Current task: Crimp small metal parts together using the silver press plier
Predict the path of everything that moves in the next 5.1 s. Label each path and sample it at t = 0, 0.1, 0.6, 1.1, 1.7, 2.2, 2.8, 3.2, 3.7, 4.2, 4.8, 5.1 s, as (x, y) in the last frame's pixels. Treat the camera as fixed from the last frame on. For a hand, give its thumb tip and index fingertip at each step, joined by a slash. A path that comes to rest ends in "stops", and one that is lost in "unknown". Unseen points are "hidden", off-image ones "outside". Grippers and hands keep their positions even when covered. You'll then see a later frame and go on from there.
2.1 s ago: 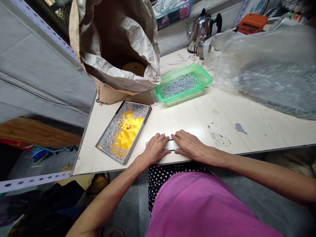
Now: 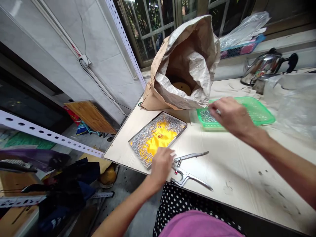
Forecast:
silver press plier: (187, 172) (187, 172) (187, 172) (187, 170) (186, 170) (186, 170) (185, 170) (186, 169) (186, 169) (192, 172) (197, 168) (195, 166)
small metal part: hidden hidden hidden (159, 141) (177, 169) (179, 173) (177, 173) (178, 174) (177, 174) hidden hidden hidden
left hand: (174, 156)/(175, 153) (158, 142)/(158, 143) (151, 138)/(151, 140) (158, 142)/(158, 144) (176, 169)/(175, 170) (182, 174)/(177, 175) (180, 175)/(174, 178) (183, 177)/(176, 178) (181, 176)/(174, 178) (199, 180)/(202, 164) (202, 174)/(196, 169) (201, 175)/(198, 162)
right hand: (210, 110)/(206, 110) (219, 103)/(217, 97) (202, 173)/(195, 170) (202, 181)/(198, 178) (201, 182)/(198, 178) (201, 181)/(198, 179) (201, 181)/(199, 180) (197, 181)/(196, 155) (197, 177)/(194, 159) (200, 178)/(197, 157) (208, 171)/(206, 175) (205, 173)/(203, 164)

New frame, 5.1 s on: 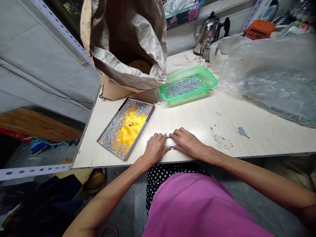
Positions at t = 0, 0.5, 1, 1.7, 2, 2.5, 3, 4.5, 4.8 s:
silver press plier: (166, 143) (159, 145) (159, 144) (156, 151) (156, 151) (156, 151) (156, 151) (159, 149) (159, 149)
small metal part: hidden hidden hidden hidden hidden (120, 128) (120, 135) (151, 156) (151, 156)
left hand: (171, 148)/(167, 138) (185, 168)/(179, 151) (184, 172)/(175, 148) (119, 128)/(121, 129) (120, 129)/(122, 129) (121, 128)/(122, 131) (123, 135)/(122, 136) (154, 155)/(149, 160) (155, 155)/(148, 160)
right hand: (173, 145)/(171, 138) (169, 128)/(170, 128) (145, 163)/(142, 166) (172, 94)/(170, 86) (168, 122)/(166, 121) (132, 124)/(129, 127) (122, 133)/(123, 135) (175, 153)/(171, 153) (176, 153)/(173, 155)

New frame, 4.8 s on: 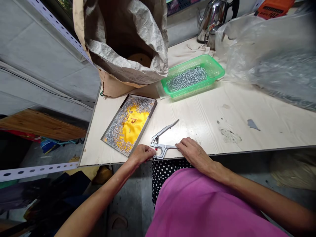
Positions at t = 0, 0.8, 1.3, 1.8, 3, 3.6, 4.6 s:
silver press plier: (163, 145) (164, 144) (163, 144) (164, 144) (165, 136) (163, 136) (164, 140)
left hand: (160, 151)/(152, 156) (160, 152)/(154, 157) (160, 152)/(154, 156) (156, 150)/(153, 155) (180, 146)/(178, 134) (193, 164)/(186, 152) unknown
right hand: (181, 148)/(178, 150) (177, 150)/(173, 133) (175, 150)/(169, 126) (176, 148)/(175, 138) (178, 133)/(178, 126) (156, 149)/(158, 149) (173, 129)/(173, 127)

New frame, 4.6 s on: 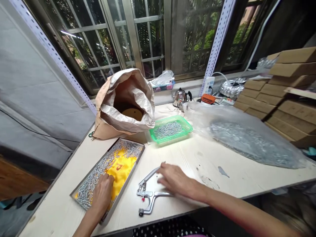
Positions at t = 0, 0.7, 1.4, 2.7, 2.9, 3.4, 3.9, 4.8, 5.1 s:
silver press plier: (152, 192) (152, 192) (152, 196) (154, 193) (158, 192) (161, 191) (159, 187) (154, 192) (156, 191)
small metal part: hidden (144, 203) (145, 211) hidden hidden hidden hidden hidden hidden
right hand: (161, 178)/(160, 175) (172, 196)/(168, 199) (166, 206)/(161, 187) (161, 198)/(154, 183) (166, 202)/(157, 176) (167, 193)/(169, 189) (167, 192)/(165, 179) (143, 212)/(145, 213) (140, 207)/(141, 207)

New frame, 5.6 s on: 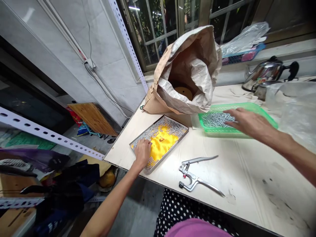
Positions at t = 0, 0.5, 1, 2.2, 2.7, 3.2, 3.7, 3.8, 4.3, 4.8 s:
silver press plier: (194, 176) (194, 175) (194, 174) (195, 175) (194, 175) (197, 174) (204, 174) (204, 175) (199, 169) (193, 177)
small metal part: hidden hidden (172, 167) (188, 182) (186, 182) hidden hidden hidden hidden hidden
left hand: (151, 144)/(151, 146) (147, 143)/(148, 145) (172, 160)/(169, 163) (193, 184)/(185, 186) (191, 184)/(185, 186) (202, 185)/(201, 175) (211, 185)/(208, 172) (210, 182)/(206, 175) (216, 194)/(216, 175) (232, 225)/(224, 193)
right hand: (224, 121)/(222, 117) (206, 179)/(201, 179) (196, 168)/(191, 165) (219, 193)/(214, 183) (211, 187)/(204, 161) (211, 185)/(203, 164) (216, 183)/(214, 177) (214, 180)/(213, 181) (216, 170)/(214, 166) (194, 171)/(193, 169)

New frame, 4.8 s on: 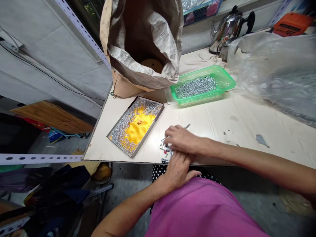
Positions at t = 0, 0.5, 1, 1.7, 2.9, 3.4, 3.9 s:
left hand: (202, 174)/(195, 153) (200, 178)/(193, 157) (134, 136)/(136, 137) (129, 131)/(130, 132) (168, 154)/(164, 160) stops
right hand: (170, 144)/(169, 143) (159, 155)/(160, 157) (187, 86)/(188, 84) (188, 153)/(186, 156) (192, 154)/(188, 155) (184, 154)/(178, 133) (185, 152)/(183, 142)

